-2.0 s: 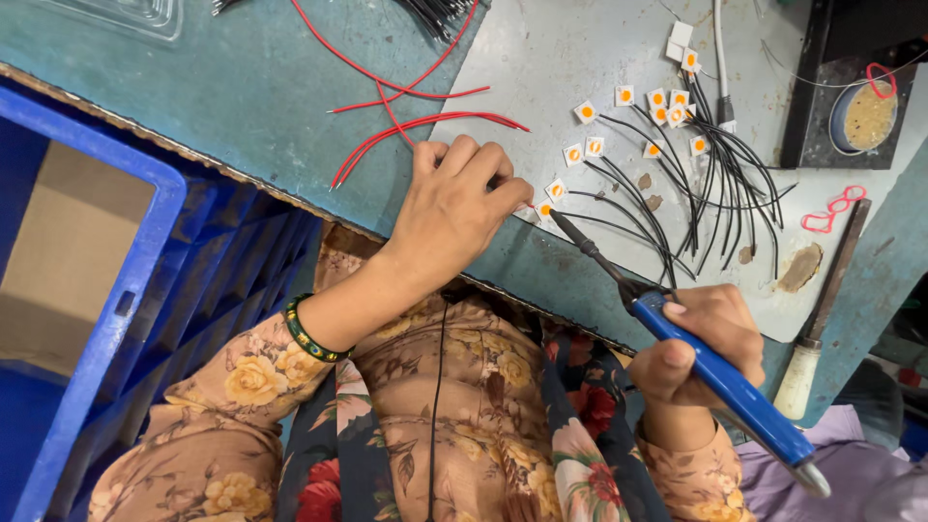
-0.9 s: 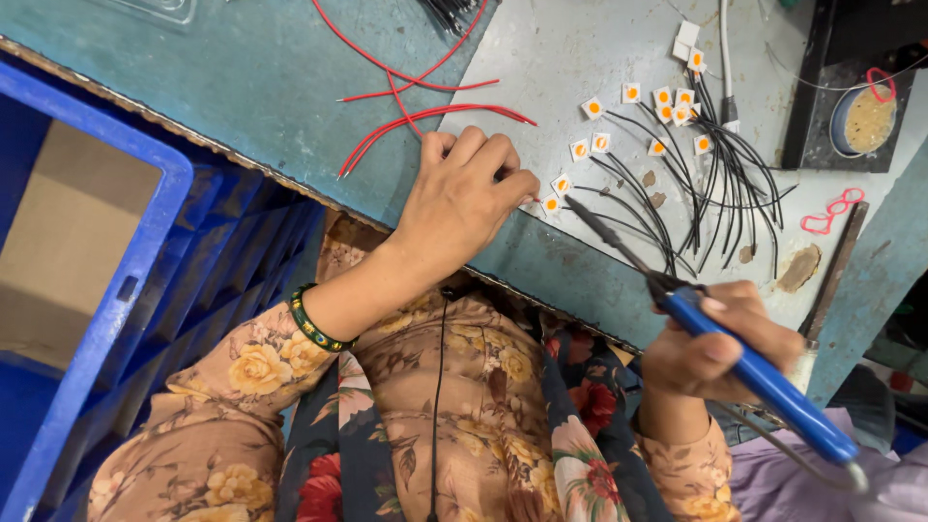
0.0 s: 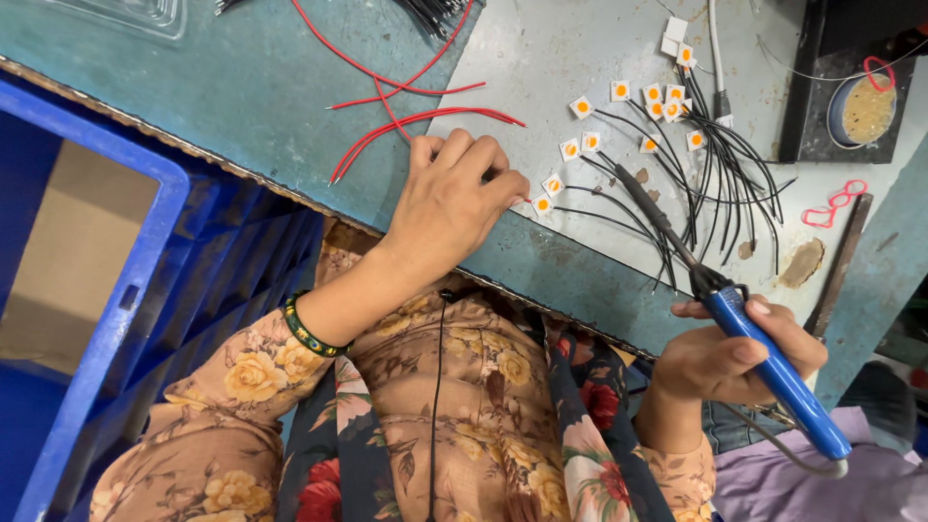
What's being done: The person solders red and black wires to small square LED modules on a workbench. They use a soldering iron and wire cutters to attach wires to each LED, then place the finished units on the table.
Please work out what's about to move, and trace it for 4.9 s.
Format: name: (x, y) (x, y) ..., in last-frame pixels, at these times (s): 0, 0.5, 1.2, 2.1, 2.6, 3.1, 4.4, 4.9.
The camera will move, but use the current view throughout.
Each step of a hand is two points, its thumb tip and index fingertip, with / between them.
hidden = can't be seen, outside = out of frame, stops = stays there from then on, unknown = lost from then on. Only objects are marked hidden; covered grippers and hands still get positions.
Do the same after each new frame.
blue soldering iron: (734, 316) (873, 183) (847, 133) (783, 302) (661, 321) (649, 319) (820, 314) outside
left hand: (513, 198)/(516, 196) (524, 199)/(523, 193) (524, 201)/(525, 194) (518, 201)/(520, 194) (520, 201)/(519, 196) (520, 201)/(519, 195) (528, 205)/(535, 200) unknown
right hand: (757, 348)/(773, 312) (922, 205)/(897, 191) (881, 142)/(868, 132) (838, 324)/(808, 290) (653, 333)/(685, 300) (642, 326)/(667, 296) (871, 360)/(874, 327) outside/(876, 368)

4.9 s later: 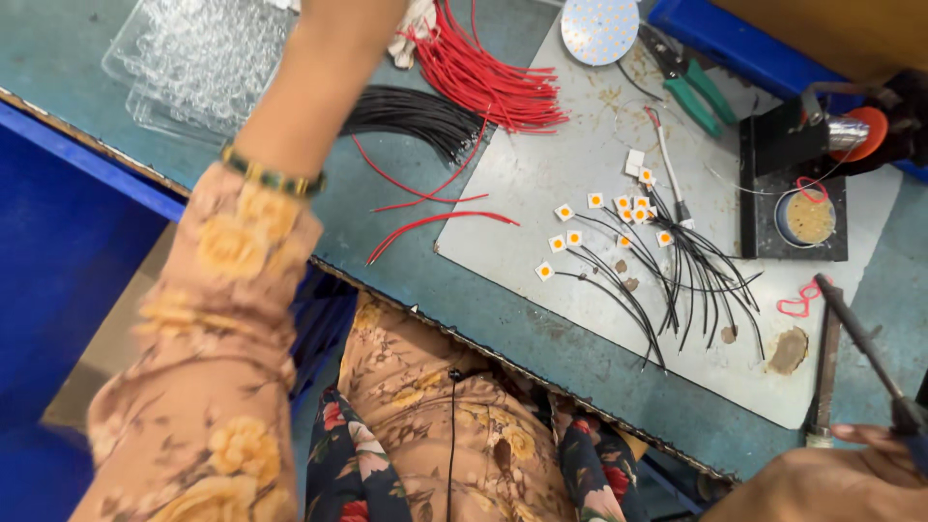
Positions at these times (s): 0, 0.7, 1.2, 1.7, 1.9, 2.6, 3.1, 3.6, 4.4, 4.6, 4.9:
blue soldering iron: (908, 421) (901, 445) (886, 445) (872, 431) (864, 423) (853, 421) (759, 391) (667, 371) (646, 362) (641, 360) (636, 358)
square LED module with black wire: (557, 242) (557, 242) (542, 250) (548, 253) (547, 256) (545, 267) stops
square LED module with black wire: (574, 238) (574, 238) (574, 238) (559, 234) (558, 238) (554, 250) stops
short red wire: (407, 190) (407, 190) (407, 190) (407, 190) (407, 190) (393, 161) (467, 208) (455, 217) (448, 216) stops
right hand: (922, 493)/(866, 447) outside/(898, 444) (923, 514)/(888, 447) (918, 495)/(889, 430) (906, 489)/(872, 422) (895, 479)/(862, 421) (817, 423)/(791, 395) (683, 391)/(691, 361) (654, 374)/(667, 350) (650, 374)/(663, 351) (646, 373)/(658, 350)

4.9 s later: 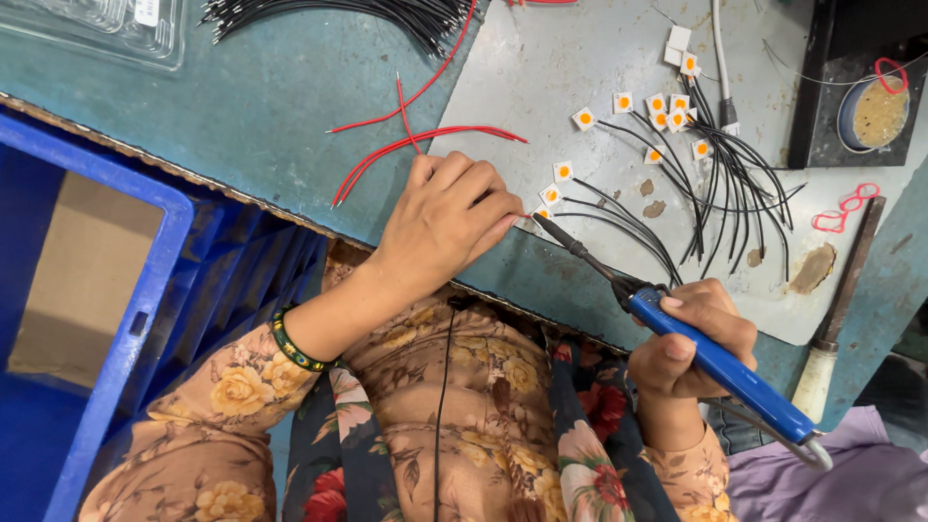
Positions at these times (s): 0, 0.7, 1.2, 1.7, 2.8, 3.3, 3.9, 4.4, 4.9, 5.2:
blue soldering iron: (664, 320) (667, 325) (664, 323) (659, 320) (656, 320) (657, 332) (715, 324) (720, 322) (669, 319) (738, 313)
right hand: (679, 346)/(690, 306) (683, 347)/(695, 307) (679, 348)/(689, 310) (669, 343)/(687, 306) (663, 341)/(684, 305) (672, 351)/(692, 316) (748, 360)/(763, 319) (748, 355)/(761, 317) (690, 346)/(698, 303) (784, 358)/(784, 311)

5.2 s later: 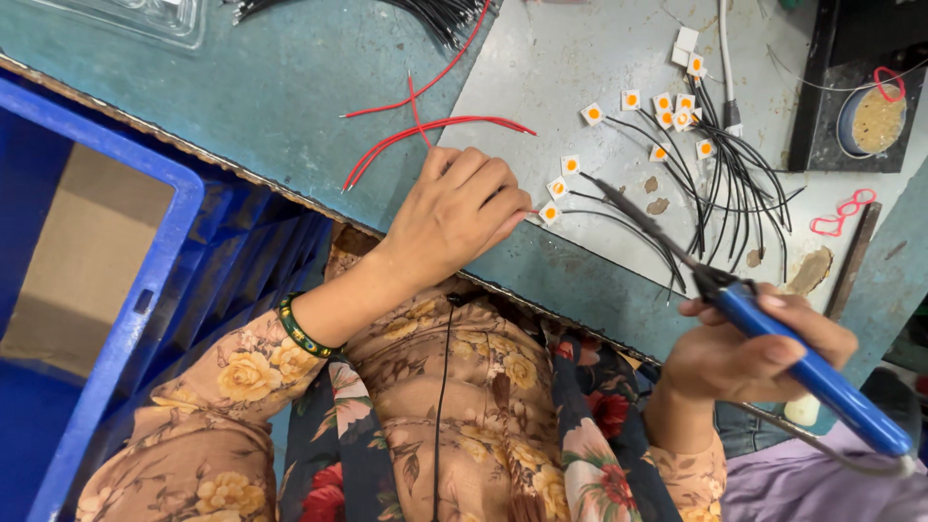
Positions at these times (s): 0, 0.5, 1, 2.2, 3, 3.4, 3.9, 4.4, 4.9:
blue soldering iron: (742, 309) outside (924, 351) (774, 356) (692, 301) (682, 295) (693, 300) (686, 297) (680, 296)
right hand: (788, 352)/(787, 308) outside/(891, 371) outside/(855, 377) (828, 397)/(819, 351) (707, 328)/(718, 288) (699, 322)/(711, 285) (714, 326)/(727, 287) (702, 323)/(714, 285) (699, 320)/(712, 282)

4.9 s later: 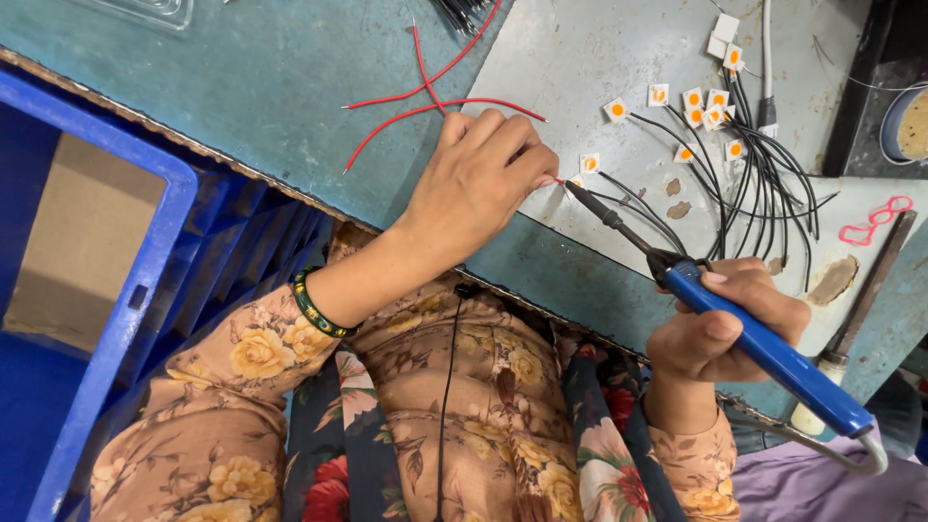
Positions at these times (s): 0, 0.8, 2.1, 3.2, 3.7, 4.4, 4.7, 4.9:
blue soldering iron: (706, 302) (707, 306) (713, 314) outside outside outside stops
left hand: (547, 182)/(548, 170) (549, 184)/(546, 172) (551, 185)/(546, 177) (572, 177)/(576, 166) (572, 180)/(576, 165) (579, 174)/(580, 161) (569, 172)/(574, 158) (571, 173)/(584, 161)
right hand: (728, 330)/(741, 288) (728, 333)/(741, 292) (741, 340)/(753, 299) outside outside outside outside (859, 205)/outside

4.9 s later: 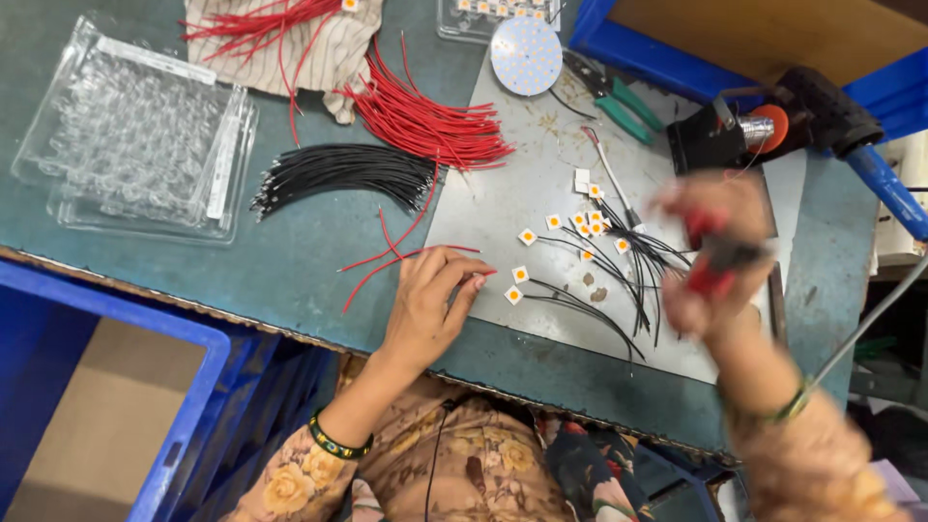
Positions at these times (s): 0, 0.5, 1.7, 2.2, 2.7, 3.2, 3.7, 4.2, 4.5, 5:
red-handled wire cutters: (716, 255) (550, 314) (551, 323) (551, 323) (570, 333) (593, 268) (467, 103) outside outside hidden
short red wire: (402, 260) (414, 264) (418, 266) (417, 266) (390, 246) (353, 236) (385, 261) stops
left hand: (481, 281)/(487, 271) (497, 291)/(509, 279) (501, 299)/(512, 290) (501, 300)/(514, 291) (474, 274)/(483, 261) (444, 274)/(450, 262) (469, 287)/(472, 277) stops
right hand: (649, 264)/(692, 203) (541, 337)/(556, 300) (545, 341)/(557, 299) (547, 341)/(555, 305) (558, 348)/(567, 312) (573, 297)/(596, 231) (460, 141)/(478, 75) outside outside (838, 167)/(819, 183)

